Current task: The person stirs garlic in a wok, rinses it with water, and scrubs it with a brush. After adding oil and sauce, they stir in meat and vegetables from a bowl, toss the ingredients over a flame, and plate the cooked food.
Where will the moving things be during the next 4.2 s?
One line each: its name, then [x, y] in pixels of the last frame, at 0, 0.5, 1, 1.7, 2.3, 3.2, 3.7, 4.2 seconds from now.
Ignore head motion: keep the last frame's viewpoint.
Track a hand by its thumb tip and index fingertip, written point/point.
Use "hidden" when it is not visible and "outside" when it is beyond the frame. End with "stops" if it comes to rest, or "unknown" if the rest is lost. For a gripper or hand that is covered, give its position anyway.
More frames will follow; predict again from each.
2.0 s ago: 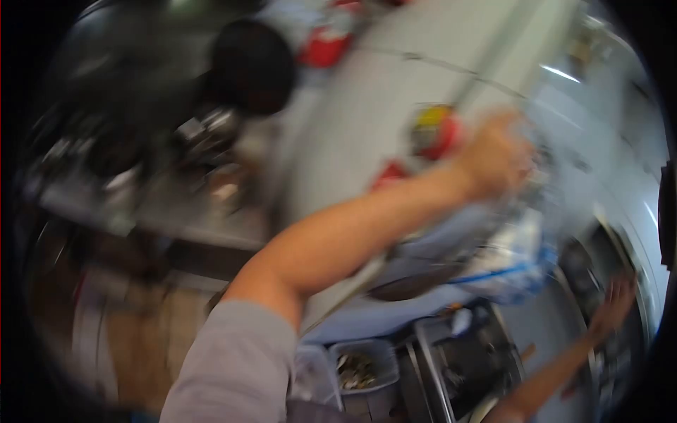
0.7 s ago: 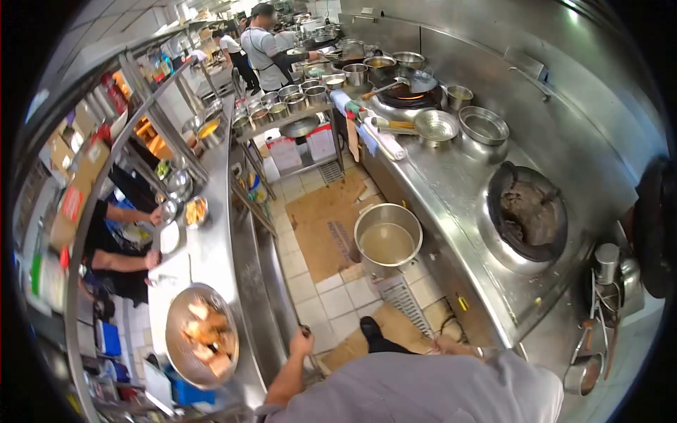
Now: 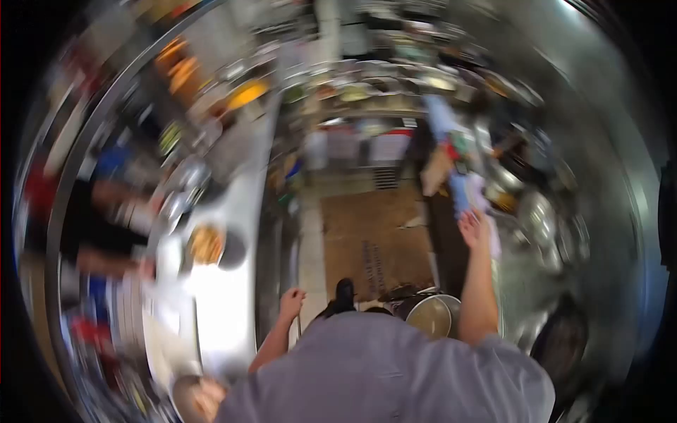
long steel ladle with wooden handle: [512, 140] [514, 141] [532, 138] [525, 135] [535, 134] [550, 133] [533, 104] [512, 77]
left hand: [302, 291]/[304, 294] [346, 192]/[343, 197] [384, 172]/[383, 174] [467, 186]/[466, 190] [384, 159]/[381, 161] [440, 207]/[437, 208] [307, 164]/[308, 162] [276, 267]/[272, 268]
right hand: [478, 210]/[471, 207] [499, 144]/[499, 147] [510, 156]/[514, 160] [494, 145]/[497, 152] [561, 162]/[561, 161] [542, 163]/[541, 159] [534, 83]/[536, 90] [515, 95]/[513, 95]

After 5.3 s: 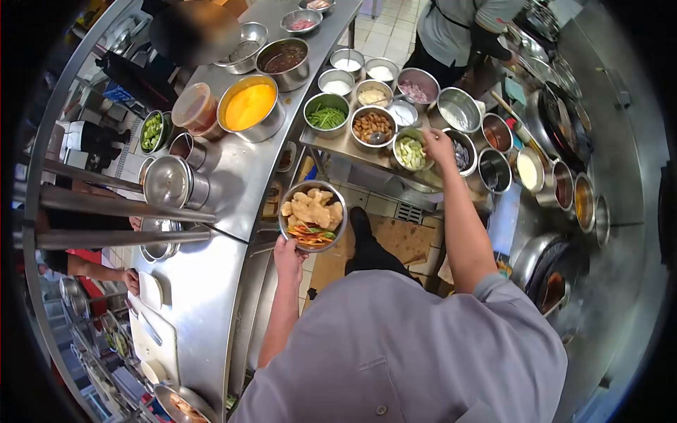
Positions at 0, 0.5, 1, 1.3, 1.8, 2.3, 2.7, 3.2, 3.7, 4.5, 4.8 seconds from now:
long steel ladle with wooden handle: [556, 304] [556, 304] [556, 304] [556, 304] [556, 304] [556, 304] [556, 304] [556, 304] [555, 322] [561, 352] [565, 354]
small shallow steel bowl: [313, 216] [320, 180] [324, 155] [324, 148] [336, 156] [330, 172] [330, 175] [370, 195] [480, 245] [576, 298] [583, 292]
meat pieces and sliced vegetables: [313, 217] [318, 190] [321, 164] [321, 157] [334, 165] [326, 184] [328, 189] [368, 205] [458, 232] [566, 293] [555, 296]
steel serving spoon: [394, 133] [379, 124] [380, 133] [380, 123] [388, 124] [382, 120] stops
handful of pale green vegetable chunks: hidden hidden hidden hidden hidden [410, 154] [408, 158] [374, 210] [441, 230] [558, 296] [545, 296]
left hand: [294, 239]/[294, 232] [301, 213]/[302, 208] [307, 184]/[307, 181] [308, 176]/[308, 175] [321, 185]/[320, 178] [314, 202]/[314, 195] [311, 201]/[312, 197] [346, 199]/[347, 199] [449, 224]/[451, 223] [578, 285]/[576, 283] [577, 286]/[576, 281]
right hand: [424, 133]/[426, 134] [393, 114]/[388, 121] [400, 125]/[391, 129] [410, 119]/[398, 123] [417, 115]/[409, 120] [403, 162]/[398, 149] [407, 150]/[402, 142] [389, 199]/[389, 189] [516, 332]/[525, 337] [537, 346]/[536, 346] [543, 345]/[541, 347]

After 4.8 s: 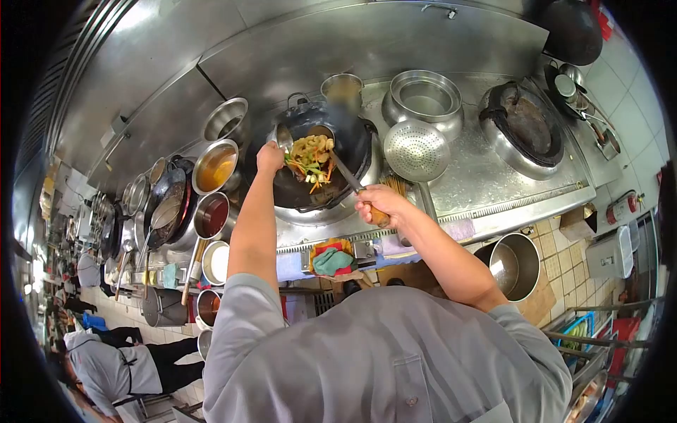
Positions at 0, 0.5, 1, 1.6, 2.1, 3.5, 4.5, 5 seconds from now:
long steel ladle with wooden handle: [347, 173] [346, 158] [353, 160] [358, 123] [361, 95] [396, 121] [218, 289] [221, 294]
small shallow steel bowl: [282, 141] [283, 130] [291, 141] [270, 361] hidden hidden hidden hidden
left hand: [282, 149]/[279, 152] [278, 146]/[273, 144] [279, 157]/[276, 154] [280, 378]/[279, 373] outside [322, 352]/[325, 355] [229, 278]/[213, 288] [229, 276]/[213, 286]
right hand: [357, 197]/[360, 198] [382, 214]/[383, 191] [398, 221]/[397, 195] [398, 172]/[395, 157] [367, 112]/[369, 113] [418, 139]/[416, 142] [287, 299]/[277, 281] [287, 307]/[279, 288]

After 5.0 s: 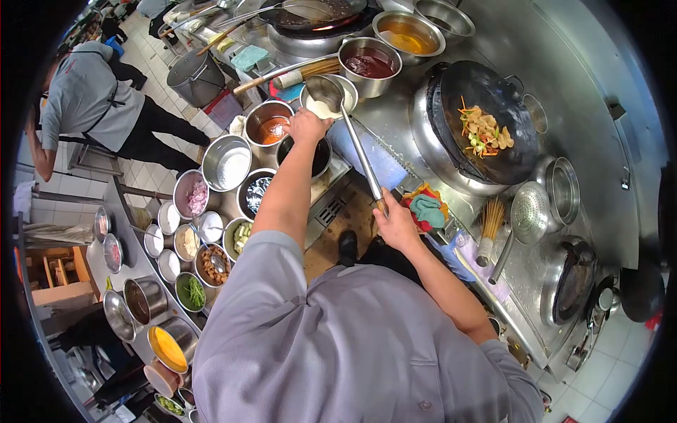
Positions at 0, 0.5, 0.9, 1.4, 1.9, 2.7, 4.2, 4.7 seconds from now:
long steel ladle with wooden handle: [354, 140] [355, 141] [371, 143] [513, 153] [546, 170] [515, 174] [528, 177] [515, 188]
green cloth: [427, 210] [427, 210] [427, 210] [427, 210] [427, 210] [427, 210] [430, 171] [464, 162]
left hand: [332, 120]/[301, 110] [332, 120]/[301, 110] [308, 120]/[293, 116] [330, 155]/[331, 152] [375, 154]/[376, 147] [342, 250]/[337, 243] [436, 156]/[441, 175] [475, 159]/[471, 163]
right hand: [377, 212]/[385, 189] [379, 213]/[384, 193] [400, 197]/[396, 191] [503, 224]/[506, 205] [522, 238]/[531, 220] [498, 219]/[507, 207] [514, 229]/[521, 216] [497, 266]/[510, 249]

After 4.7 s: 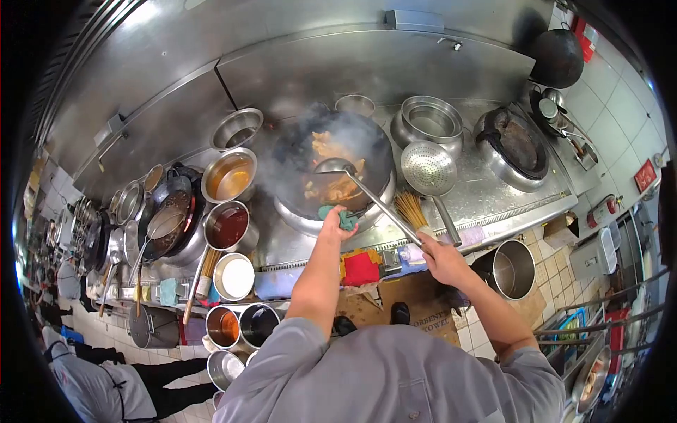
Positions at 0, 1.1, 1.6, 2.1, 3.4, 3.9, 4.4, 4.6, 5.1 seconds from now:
long steel ladle with wooden handle: [376, 200] [385, 212] [389, 212] [395, 202] [359, 195] [358, 192] [357, 191] [373, 196] [393, 211]
black wok: [330, 167] [334, 173] [331, 165] [332, 168] [335, 171] [335, 171] [332, 166] [333, 165] [333, 182]
green cloth: [341, 218] [340, 223] [338, 216] [337, 219] [320, 298] [327, 238] [336, 219] [339, 218] [345, 230]
left hand: [345, 205]/[348, 210] [345, 211]/[349, 214] [341, 204]/[346, 209] [342, 209]/[345, 210] [322, 294]/[329, 286] [322, 224]/[333, 229] [337, 206]/[342, 211] [341, 206]/[346, 210] [347, 219]/[352, 222]
right hand: [429, 254]/[422, 233] [443, 250]/[434, 232] [440, 256]/[431, 238] [447, 239]/[436, 220] [401, 225]/[395, 214] [394, 227]/[389, 215] [393, 228]/[389, 217] [417, 243]/[412, 223] [463, 241]/[445, 221]

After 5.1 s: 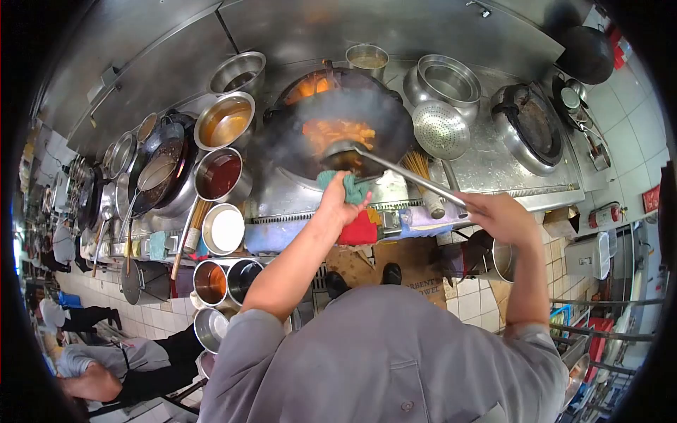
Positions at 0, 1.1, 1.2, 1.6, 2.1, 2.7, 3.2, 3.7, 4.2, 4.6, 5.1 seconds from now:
long steel ladle with wooden handle: [402, 171] [384, 151] [389, 159] [402, 180] [398, 178] [365, 154] [361, 148] [425, 192] [394, 143] [402, 171] [406, 179]
black wok: [336, 132] [340, 151] [340, 139] [340, 138] [339, 130] [339, 121] [339, 121] [348, 145] [347, 140] [343, 134] [341, 134]
meat pieces and sliced vegetables: [337, 134] [331, 97] [331, 110] [338, 145] [335, 127] [318, 121] [339, 127] [347, 139] [340, 121] [340, 142] [337, 133]
green cloth: [345, 186] [351, 227] [346, 209] [343, 191] [343, 185] [343, 240] [343, 176] [356, 198] [355, 207] [351, 184] [352, 195]
left hand: [349, 174]/[354, 178] [357, 209]/[360, 213] [352, 199]/[356, 203] [349, 178]/[355, 184] [347, 175]/[351, 177] [344, 225]/[355, 232] [338, 155]/[349, 164] [356, 177]/[362, 181] [359, 195]/[363, 197] [352, 172]/[359, 176] [356, 182]/[360, 185]
right hand: [475, 218]/[460, 192] [435, 203]/[427, 182] [446, 212]/[438, 189] [469, 223]/[458, 204] [461, 233]/[454, 208] [406, 197]/[402, 177] [405, 190]/[401, 171] [506, 239]/[488, 209] [455, 188]/[440, 162] [468, 209]/[454, 187] [472, 223]/[461, 199]

